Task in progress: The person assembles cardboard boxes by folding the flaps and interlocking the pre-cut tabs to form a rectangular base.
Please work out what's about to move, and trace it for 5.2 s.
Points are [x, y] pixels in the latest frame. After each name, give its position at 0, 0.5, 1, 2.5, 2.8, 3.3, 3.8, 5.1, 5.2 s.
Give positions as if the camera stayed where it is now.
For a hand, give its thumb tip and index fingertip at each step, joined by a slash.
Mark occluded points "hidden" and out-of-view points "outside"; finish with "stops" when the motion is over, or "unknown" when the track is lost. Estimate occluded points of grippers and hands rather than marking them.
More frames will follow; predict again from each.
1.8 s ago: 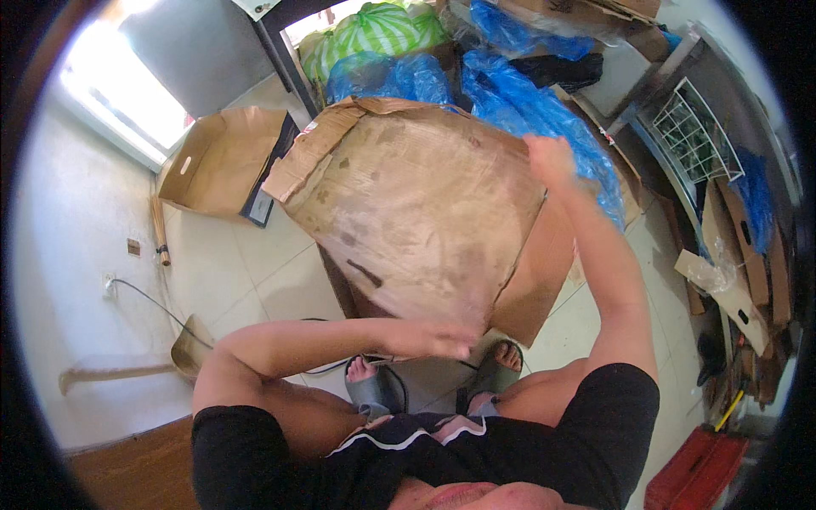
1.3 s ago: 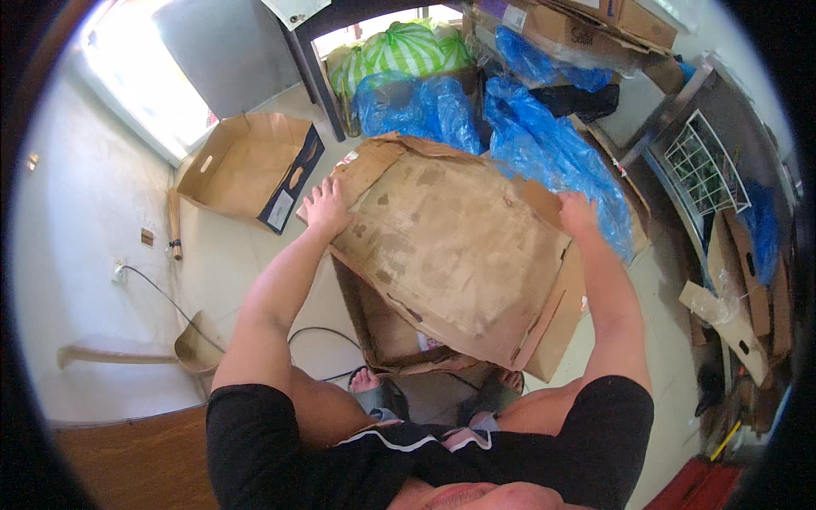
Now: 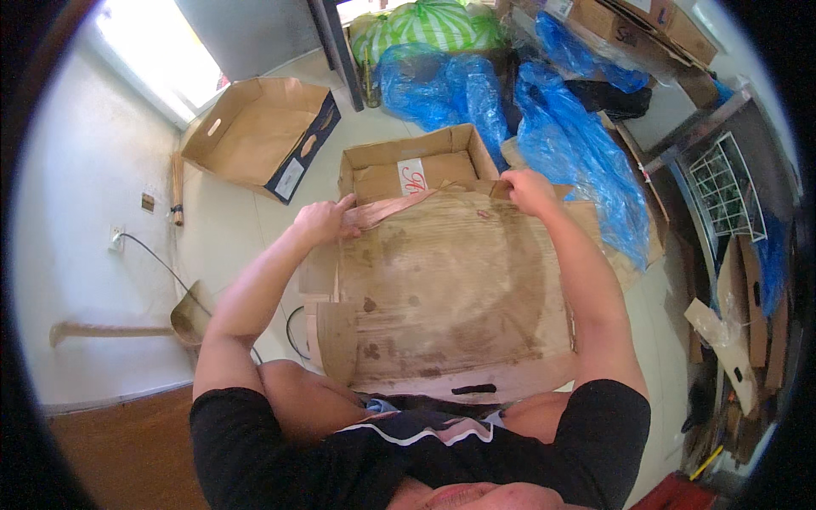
stained, creased flattened cardboard box: [449, 293] [446, 290] [452, 304] [439, 303] [442, 304] [437, 295] [449, 289] [481, 273] [480, 273]
left hand: [354, 232]/[354, 195] [333, 207]/[344, 205] [365, 256]/[369, 214] [382, 409]/[399, 362] [380, 394]/[389, 342] [376, 367]/[388, 332] [366, 327]/[379, 300] [442, 242]/[454, 211] [445, 245]/[459, 214]
right hand: [515, 192]/[506, 185] [504, 194]/[492, 188] [478, 250]/[470, 217] [469, 216]/[479, 202] [468, 216]/[479, 203] [468, 215]/[478, 200] [470, 223]/[475, 198] [543, 309]/[582, 289] [548, 308]/[585, 290]

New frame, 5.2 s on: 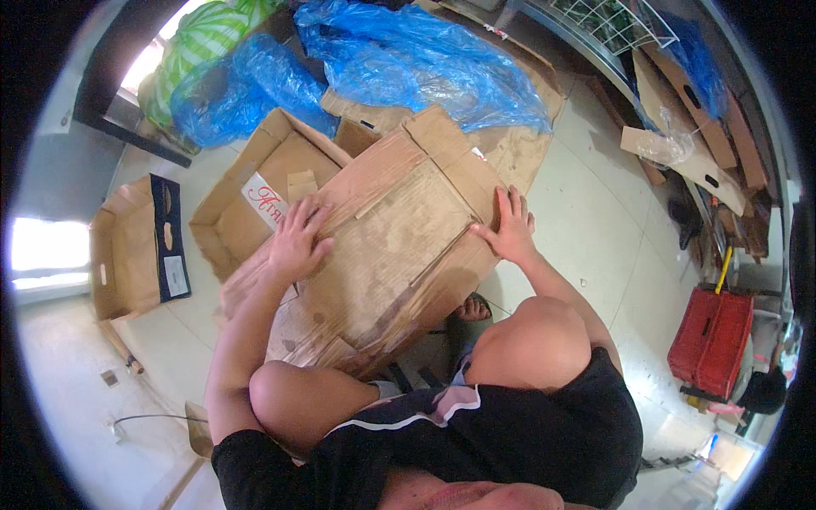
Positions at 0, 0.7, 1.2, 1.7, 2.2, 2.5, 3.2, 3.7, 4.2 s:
stained, creased flattened cardboard box: [380, 245] [371, 248] [375, 248] [375, 248] [352, 264] [345, 287] [309, 305] [336, 265] [343, 240]
left hand: [330, 243]/[322, 205] [447, 250]/[419, 182] [457, 245]/[420, 185] [448, 248]/[426, 187] [282, 238]/[276, 204] [254, 364]/[264, 373] [202, 390]/[206, 396] [280, 288]/[255, 264] [266, 254]/[232, 229]
right hand: [472, 230]/[501, 189] [462, 205]/[488, 177] [512, 163]/[508, 165] [513, 180]/[492, 192] [444, 249]/[463, 208] [451, 246]/[470, 195] [453, 240]/[474, 192] [447, 232]/[466, 182] [464, 226]/[458, 211]

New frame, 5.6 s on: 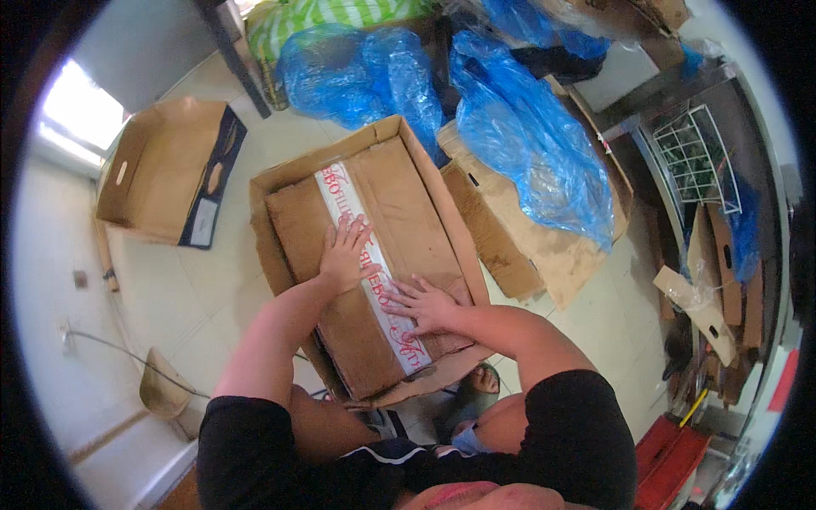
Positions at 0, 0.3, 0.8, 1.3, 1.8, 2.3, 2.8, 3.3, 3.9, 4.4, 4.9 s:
stained, creased flattened cardboard box: [363, 265] [366, 239] [375, 254] [360, 178] stops
flattened cardboard box with dark damp bands: [529, 229] [529, 229] [529, 229] [529, 229] [563, 184] [401, 267] [328, 290] [357, 319] [365, 285] [361, 272] [361, 262]
crumpled blue plastic sheeting: [533, 140] [533, 140] [533, 140] [533, 140] [533, 140] [533, 140] [512, 159] [535, 214] [575, 203] [569, 190] [569, 190]
left hand: [377, 266]/[369, 225] [370, 251]/[365, 212] [356, 246]/[352, 209] [355, 268]/[359, 235] [417, 177]/[452, 202] [275, 235]/[290, 227] [195, 321]/[196, 314] [314, 314]/[293, 273] [325, 270]/[306, 235] [452, 310]/[449, 304] [482, 272]/[469, 268]
right hand: [404, 339]/[383, 310] [385, 349]/[358, 319] [431, 252]/[426, 224] [521, 268]/[502, 244] [598, 250]/[601, 221] [436, 289]/[415, 261] [621, 200]/[623, 200] [611, 236]/[638, 222] [622, 202]/[649, 188] [493, 287]/[498, 295] [503, 281]/[507, 257]

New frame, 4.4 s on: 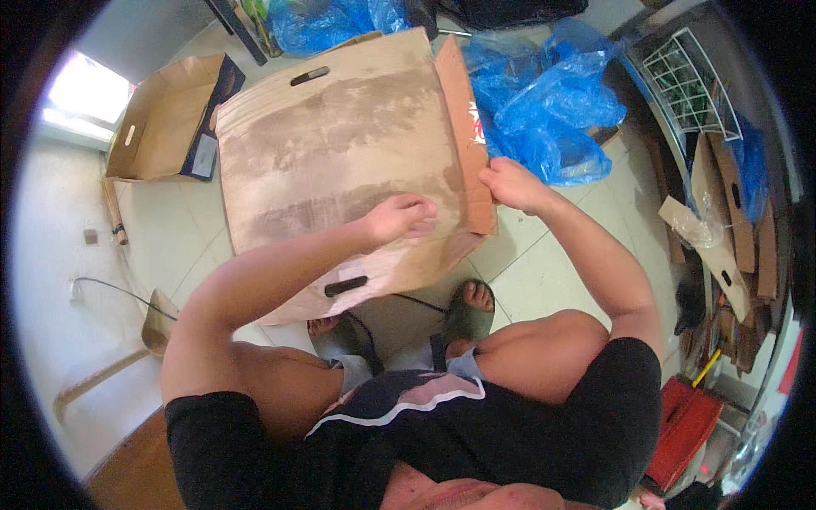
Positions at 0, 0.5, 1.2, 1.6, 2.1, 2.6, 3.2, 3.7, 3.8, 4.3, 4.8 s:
flattened cardboard box with dark damp bands: [344, 172] [341, 158] [338, 172] [329, 178] [315, 176] [349, 164] [365, 162] [368, 176] [373, 172] [384, 169] [383, 174]
left hand: [432, 203]/[433, 204] [456, 157]/[449, 162] [374, 175]/[384, 148] [253, 311]/[263, 316] [246, 291]/[246, 282] [310, 248]/[287, 210] [366, 274]/[396, 230] [377, 264]/[405, 232] [382, 269]/[405, 230] [448, 123]/[425, 95] [435, 91]/[423, 94]
right hand: [475, 183]/[483, 195] [481, 170]/[487, 153] [468, 213]/[447, 194] [470, 254]/[471, 245] [472, 237]/[462, 218] [468, 220]/[455, 176] [443, 113]/[453, 54] [447, 124]/[441, 101] [450, 146]/[444, 122] [460, 153]/[466, 119] [499, 154]/[513, 128]

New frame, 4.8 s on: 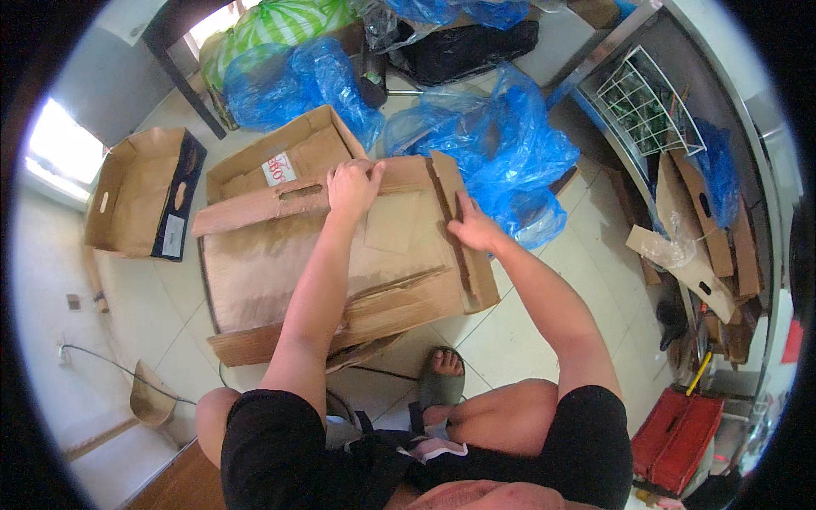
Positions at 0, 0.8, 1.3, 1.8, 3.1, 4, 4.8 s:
flattened cardboard box with dark damp bands: [344, 255] [338, 251] [323, 267] [307, 263] [286, 269] [301, 260] [314, 238]
left hand: [386, 166]/[377, 170] [383, 188]/[380, 177] [227, 155]/[211, 148] [199, 287]/[210, 287] [189, 311]/[193, 312] [204, 270]/[209, 260] [254, 264]/[234, 238]
right hand: [456, 223]/[469, 192] [417, 264]/[407, 231] [402, 280]/[392, 241] [414, 274]/[403, 235] [408, 276]/[397, 237] [351, 346]/[310, 329] [322, 253]/[306, 219]

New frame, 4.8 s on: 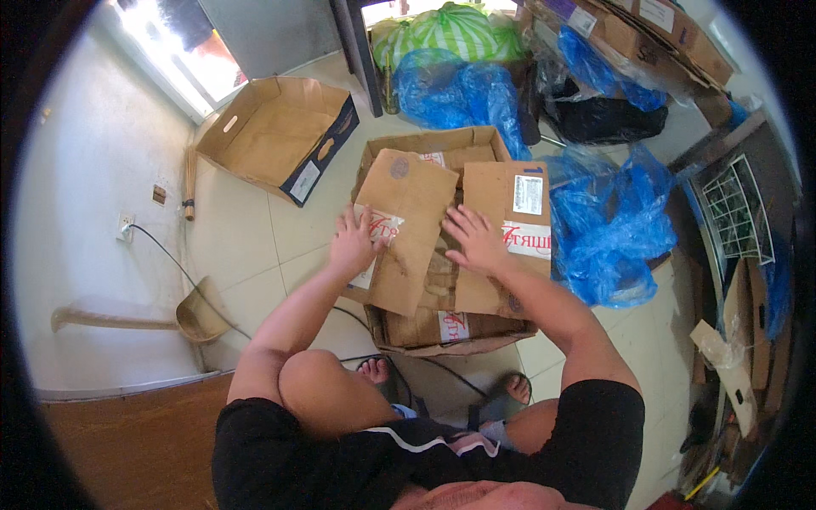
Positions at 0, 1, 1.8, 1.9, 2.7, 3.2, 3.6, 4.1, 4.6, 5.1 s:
flattened cardboard box with dark damp bands: [446, 236] [459, 232] [466, 212] [476, 203] [434, 248] [437, 238] [449, 233] [451, 234] [444, 242] [480, 256]
crumpled blue plastic sheeting: [609, 227] [609, 227] [609, 227] [609, 227] [609, 227] [609, 227] [609, 227] [609, 227] [609, 227] [558, 194]
left hand: [380, 238]/[369, 208] [389, 166]/[391, 176] [401, 125]/[405, 102] [399, 116]/[399, 87] [355, 158]/[366, 143] [380, 183]/[389, 158] [425, 202]/[419, 171] [424, 198]/[418, 169] [429, 253]/[422, 217] [508, 186]/[521, 194]
right hand: [449, 252]/[447, 216] [507, 208]/[521, 183] [597, 216]/[628, 191] [604, 212]/[635, 189] [365, 289]/[365, 275] [401, 313]/[401, 282] [418, 322]/[415, 291] [458, 261]/[472, 233] [561, 253]/[600, 230] [526, 211]/[520, 190]

